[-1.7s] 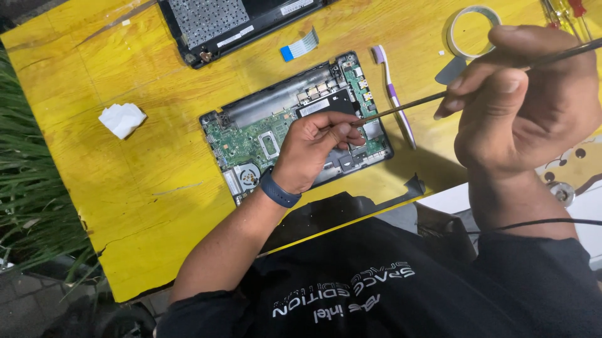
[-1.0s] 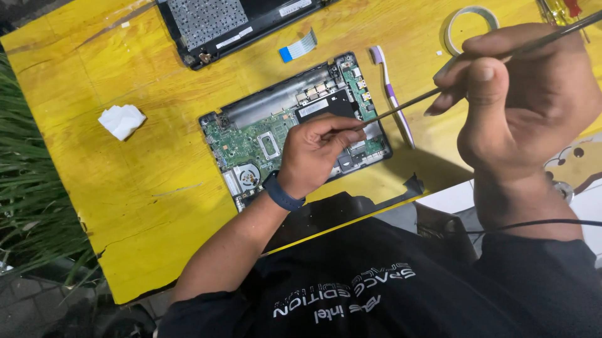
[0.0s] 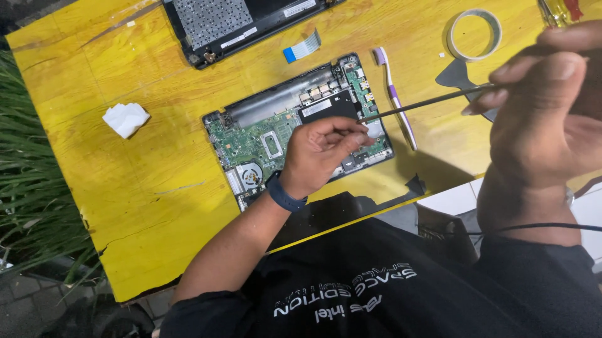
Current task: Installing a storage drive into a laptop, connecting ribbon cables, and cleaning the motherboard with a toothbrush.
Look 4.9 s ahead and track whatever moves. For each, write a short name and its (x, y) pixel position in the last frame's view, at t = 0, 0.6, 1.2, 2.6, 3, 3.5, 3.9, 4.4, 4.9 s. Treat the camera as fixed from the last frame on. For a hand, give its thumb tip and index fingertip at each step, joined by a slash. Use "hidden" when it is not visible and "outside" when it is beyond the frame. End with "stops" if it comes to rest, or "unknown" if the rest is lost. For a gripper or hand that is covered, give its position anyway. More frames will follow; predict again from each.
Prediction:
long screwdriver with dark handle: (503, 84) (499, 103) (513, 86) (510, 91) (511, 77) (463, 67) (438, 65) (435, 65) (428, 68)
left hand: (363, 142)/(365, 131) (357, 131)/(360, 126) (350, 134)/(360, 133) (353, 130)/(359, 129) (357, 131)/(366, 130) (360, 128)/(374, 123) stops
right hand: (569, 59)/(544, 38) (578, 85)/(545, 62) (463, 93)/(449, 83) (507, 83)/(492, 75) (480, 82)/(461, 70) (428, 83)/(423, 85) (412, 81)/(404, 74) (408, 82)/(405, 83) (403, 90)/(398, 96)

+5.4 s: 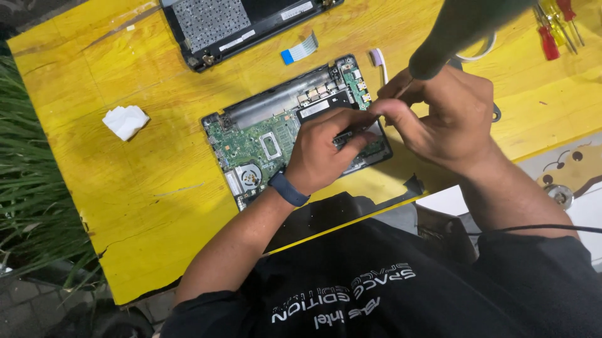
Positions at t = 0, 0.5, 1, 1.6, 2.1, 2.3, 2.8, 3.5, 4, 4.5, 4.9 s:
long screwdriver with dark handle: (419, 73) (434, 82) (427, 71) (445, 78) (463, 66) (473, 68) (465, 68) (420, 22) (400, 2) (374, 17) (365, 70)
left hand: (373, 135)/(374, 119) (387, 133)/(379, 128) (375, 120)/(390, 116) (386, 124)/(402, 116) (317, 120)/(330, 99) (250, 121)/(259, 104) (236, 127)/(239, 112) (277, 144)/(274, 124) (301, 167)/(305, 152) (296, 161)/(297, 153) (285, 154)/(287, 143)
right hand: (374, 103)/(391, 100) (374, 118)/(393, 104) (380, 122)/(394, 99) (399, 111)/(394, 107) (395, 108)/(392, 104) (384, 114)/(388, 114) (386, 112)/(378, 117) outside/(433, 2) (411, 16)/(416, 4) (391, 34)/(403, 17) (316, 44)/(316, 24)

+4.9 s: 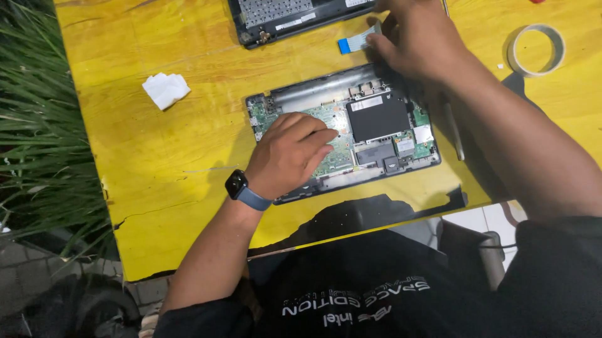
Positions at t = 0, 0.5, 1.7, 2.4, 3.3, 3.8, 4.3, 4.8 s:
white ribbon cable with blue ends: (360, 40) (342, 116) (352, 127) (377, 151) (370, 154) (368, 155) stops
left hand: (330, 147)/(334, 136) (336, 150)/(321, 127) (340, 143)/(332, 118) (345, 154)/(348, 162) (345, 153)/(342, 154) stops
right hand: (374, 39)/(377, 18) (369, 110)/(370, 106) (358, 135)/(356, 113) (390, 162)/(387, 146) (381, 167)/(371, 149) (377, 169)/(371, 149) (371, 170)/(366, 149) (372, 174)/(358, 149)

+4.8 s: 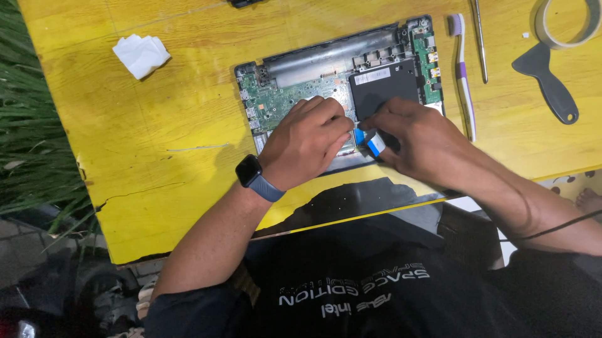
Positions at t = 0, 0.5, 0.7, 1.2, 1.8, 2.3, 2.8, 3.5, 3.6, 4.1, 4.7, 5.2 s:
white ribbon cable with blue ends: (371, 140) (370, 141) (370, 141) (369, 141) (383, 135) (407, 128) (404, 126) (383, 131) (383, 132) (379, 135) (379, 133) (387, 129)
left hand: (346, 133)/(344, 134) (349, 134)/(344, 135) (350, 131)/(345, 137) (345, 146)/(346, 145) (372, 157)/(385, 122) (401, 143)/(407, 118) (400, 137)/(406, 110) (397, 138)/(388, 116) (397, 139)/(387, 121) (388, 135)/(395, 114) (382, 144)/(398, 123) (385, 144)/(396, 128)
right hand: (376, 156)/(362, 128) (373, 151)/(362, 129) (377, 149)/(364, 127) (376, 148)/(364, 127) (413, 149)/(409, 119) (432, 136)/(433, 122) (438, 134)/(442, 117) (435, 136)/(439, 118) (435, 135)/(439, 118) (445, 117)/(443, 113) (455, 113)/(451, 115) (458, 115)/(453, 116)

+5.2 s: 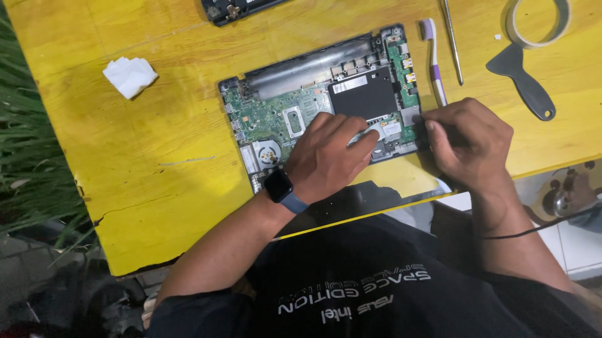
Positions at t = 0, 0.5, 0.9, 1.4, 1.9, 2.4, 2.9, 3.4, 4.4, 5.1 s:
left hand: (364, 149)/(372, 134) (361, 147)/(367, 140) (364, 143)/(369, 138) (368, 145)/(374, 134) (365, 138)/(367, 140) (323, 143)/(328, 117) (245, 122)/(243, 104) (303, 157)/(300, 147) (247, 123)/(242, 108) (266, 125)/(263, 110)
right hand: (429, 119)/(425, 120) (427, 118)/(423, 119) (427, 118)/(423, 119) (427, 118)/(424, 118) (449, 107)/(444, 107) (467, 100)/(459, 97) (466, 97)/(458, 91) (460, 94)/(455, 91) (448, 95)/(445, 92) (447, 95)/(445, 91)

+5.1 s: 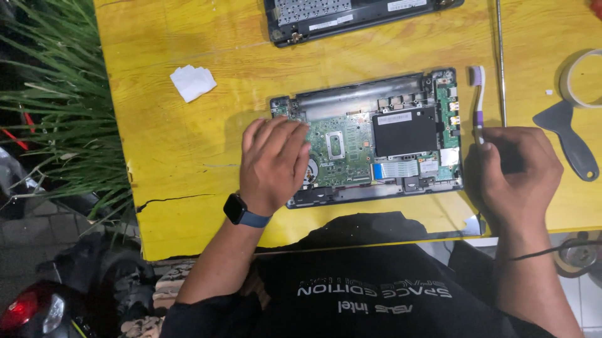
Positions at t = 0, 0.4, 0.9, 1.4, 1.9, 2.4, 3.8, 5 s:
purple and white toothbrush: (478, 118) (478, 118) (478, 118) (478, 118) (478, 118) (478, 118) (478, 118) (501, 99)
left hand: (309, 145)/(307, 130) (340, 167)/(332, 135) (338, 165)/(334, 137) (341, 173)/(341, 142) (339, 174)/(341, 149) (339, 172)/(341, 149) (323, 159)/(328, 147) (324, 160)/(324, 136)
right hand: (487, 141)/(485, 136) (487, 142)/(484, 137) (491, 142)/(485, 134) (486, 143)/(482, 136) (487, 142)/(483, 134) (488, 142)/(484, 134) (488, 143)/(485, 135) (505, 125)/(496, 103)

